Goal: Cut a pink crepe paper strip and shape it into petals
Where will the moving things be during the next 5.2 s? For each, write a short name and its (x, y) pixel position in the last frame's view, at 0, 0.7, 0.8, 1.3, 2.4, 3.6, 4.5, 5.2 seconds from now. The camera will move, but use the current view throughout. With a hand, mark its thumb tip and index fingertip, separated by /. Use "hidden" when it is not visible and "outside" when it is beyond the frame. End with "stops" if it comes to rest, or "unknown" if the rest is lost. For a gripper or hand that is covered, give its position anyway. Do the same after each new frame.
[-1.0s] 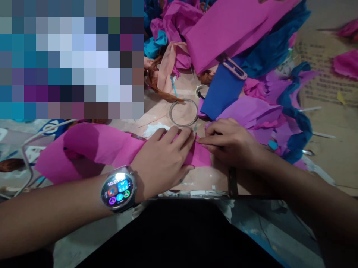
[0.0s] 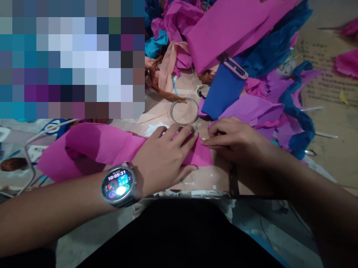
long pink crepe paper strip: (118, 147) (118, 146) (118, 146) (118, 146) (117, 143) (116, 137) stops
left hand: (196, 164)/(199, 135) (194, 163)/(199, 134) (195, 163)/(199, 134) (195, 163)/(199, 134) (198, 146)/(201, 137) (198, 147)/(201, 143) (193, 144)/(198, 138) (193, 146)/(200, 138)
right hand: (212, 144)/(203, 146) (218, 145)/(213, 151) (219, 144)/(213, 150) (219, 143)/(210, 149) (219, 144)/(212, 150) (206, 143)/(204, 142) (207, 143)/(199, 138) (208, 139)/(199, 134)

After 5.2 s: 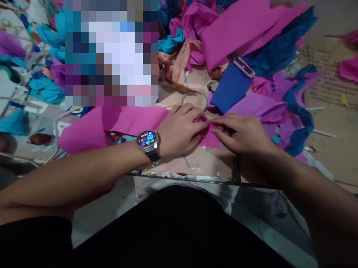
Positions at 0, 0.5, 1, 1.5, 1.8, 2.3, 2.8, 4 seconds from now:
left hand: (201, 135)/(208, 128) (203, 135)/(208, 125) (201, 134)/(207, 123) (200, 135)/(208, 124) (201, 136)/(208, 123) (202, 136)/(209, 121) (201, 136)/(212, 120) (201, 136)/(212, 128)
right hand: (215, 129)/(207, 125) (214, 132)/(205, 128) (214, 134)/(205, 128) (214, 137)/(204, 128) (217, 132)/(206, 131) (216, 132)/(206, 131) (216, 133)/(207, 133) (227, 134)/(213, 139)

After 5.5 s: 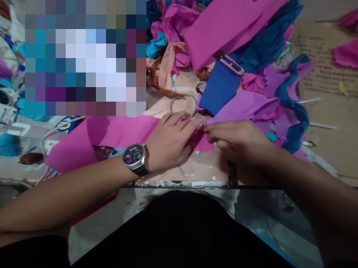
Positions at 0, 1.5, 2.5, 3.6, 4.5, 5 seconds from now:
long pink crepe paper strip: (123, 132) (117, 131) (113, 132) stops
left hand: (189, 142)/(204, 120) (189, 123)/(201, 113) (173, 112)/(190, 102) (192, 118)/(192, 113) (187, 109)/(189, 112) (191, 114)/(190, 112)
right hand: (218, 138)/(211, 145) (203, 143)/(193, 136) (200, 124)/(201, 123) (197, 123)/(200, 119) (199, 121)/(203, 123) (197, 122)/(201, 123)

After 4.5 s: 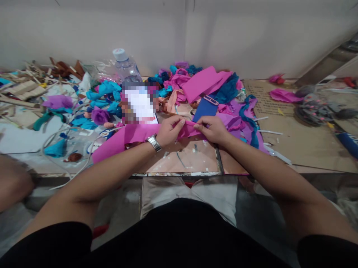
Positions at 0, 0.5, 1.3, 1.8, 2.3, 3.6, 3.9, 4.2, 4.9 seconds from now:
right hand: (193, 127)/(196, 130) (192, 127)/(195, 130) (194, 124)/(196, 129) (191, 127)/(193, 129) (193, 126)/(194, 128) (192, 127)/(191, 123) stops

